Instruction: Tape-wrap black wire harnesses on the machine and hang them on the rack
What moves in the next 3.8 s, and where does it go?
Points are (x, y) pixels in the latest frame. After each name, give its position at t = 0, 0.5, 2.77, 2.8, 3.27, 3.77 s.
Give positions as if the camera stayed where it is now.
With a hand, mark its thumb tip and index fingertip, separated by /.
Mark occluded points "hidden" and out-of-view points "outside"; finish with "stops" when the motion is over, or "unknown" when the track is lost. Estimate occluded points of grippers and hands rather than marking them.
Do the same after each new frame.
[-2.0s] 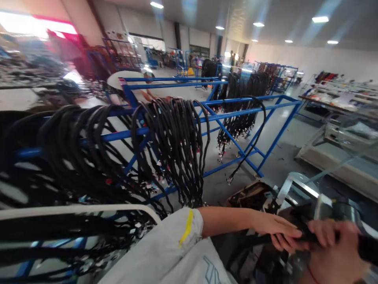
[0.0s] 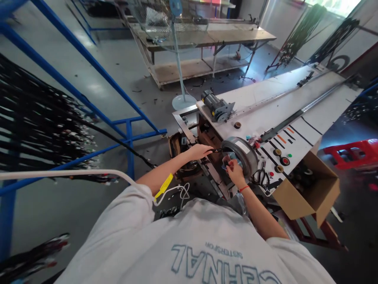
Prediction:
black wire harness with coloured connectors: (216, 151) (219, 164) (223, 163) (221, 164) (211, 177) (209, 180)
left hand: (212, 153)/(213, 151) (215, 166)/(216, 168) (231, 163)/(227, 156) (229, 165)/(224, 159) (216, 179)/(211, 181) (212, 184)/(204, 189)
right hand: (227, 166)/(229, 164) (228, 160)/(228, 158) (275, 148)/(275, 143) (278, 151)/(278, 146) (285, 159)/(286, 153) (273, 171)/(282, 172)

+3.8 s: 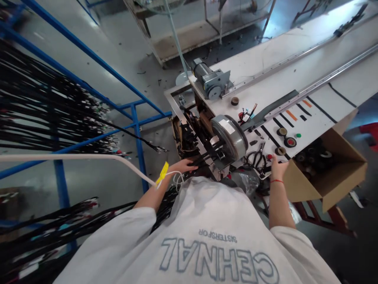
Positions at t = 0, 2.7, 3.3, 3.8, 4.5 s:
left hand: (200, 166)/(194, 170) (198, 168)/(194, 170) (199, 159)/(197, 165) (203, 171)/(198, 174) (204, 160)/(200, 165)
right hand: (274, 154)/(287, 156) (274, 156)/(282, 163) stops

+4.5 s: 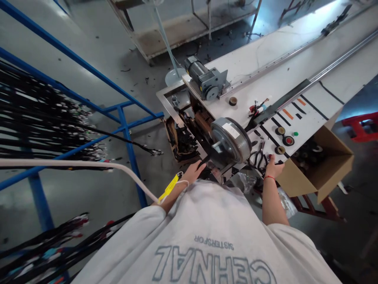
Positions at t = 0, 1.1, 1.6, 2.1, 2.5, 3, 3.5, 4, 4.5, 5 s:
black wire harness with coloured connectors: (204, 161) (198, 164) (209, 156) (201, 161) (204, 162) (199, 163) (205, 158) (211, 152) (219, 147) (214, 137)
left hand: (206, 164)/(202, 170) (194, 169)/(190, 176) (208, 157)/(206, 165) (203, 173)/(198, 174) (202, 170)/(200, 170) (198, 176)/(192, 179) (201, 166)/(199, 171) (209, 150)/(212, 157) (221, 146)/(220, 154) (215, 137)/(213, 134)
right hand: (273, 155)/(281, 161) (271, 155)/(279, 160) (272, 154)/(280, 160) (271, 155)/(279, 161) (272, 155)/(280, 161) (271, 156)/(280, 162) (272, 156)/(280, 161) (268, 136)/(271, 135) (239, 120)/(233, 130) (253, 166)/(257, 161)

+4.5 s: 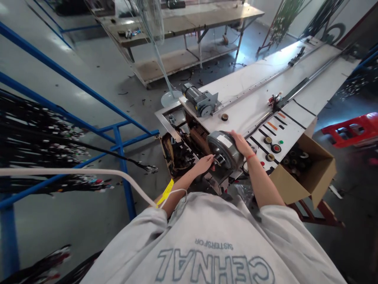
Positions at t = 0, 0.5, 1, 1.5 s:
black wire harness with coloured connectors: (215, 158) (209, 148) (207, 151) (217, 160)
black scissors: (251, 166) (251, 168) (218, 169) (250, 169)
left hand: (216, 156)/(216, 164) (211, 148)/(208, 146) (204, 147)/(201, 138) (215, 161)/(219, 158)
right hand: (230, 132)/(226, 141) (247, 173)/(250, 168) (215, 160)/(214, 177) (246, 171)/(249, 177)

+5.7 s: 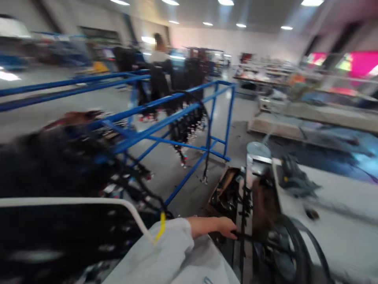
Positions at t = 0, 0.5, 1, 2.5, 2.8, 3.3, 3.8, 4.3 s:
black wire harness with coloured connectors: hidden (244, 237) (246, 241) (242, 229) (242, 229) (248, 229) (246, 231) (247, 235)

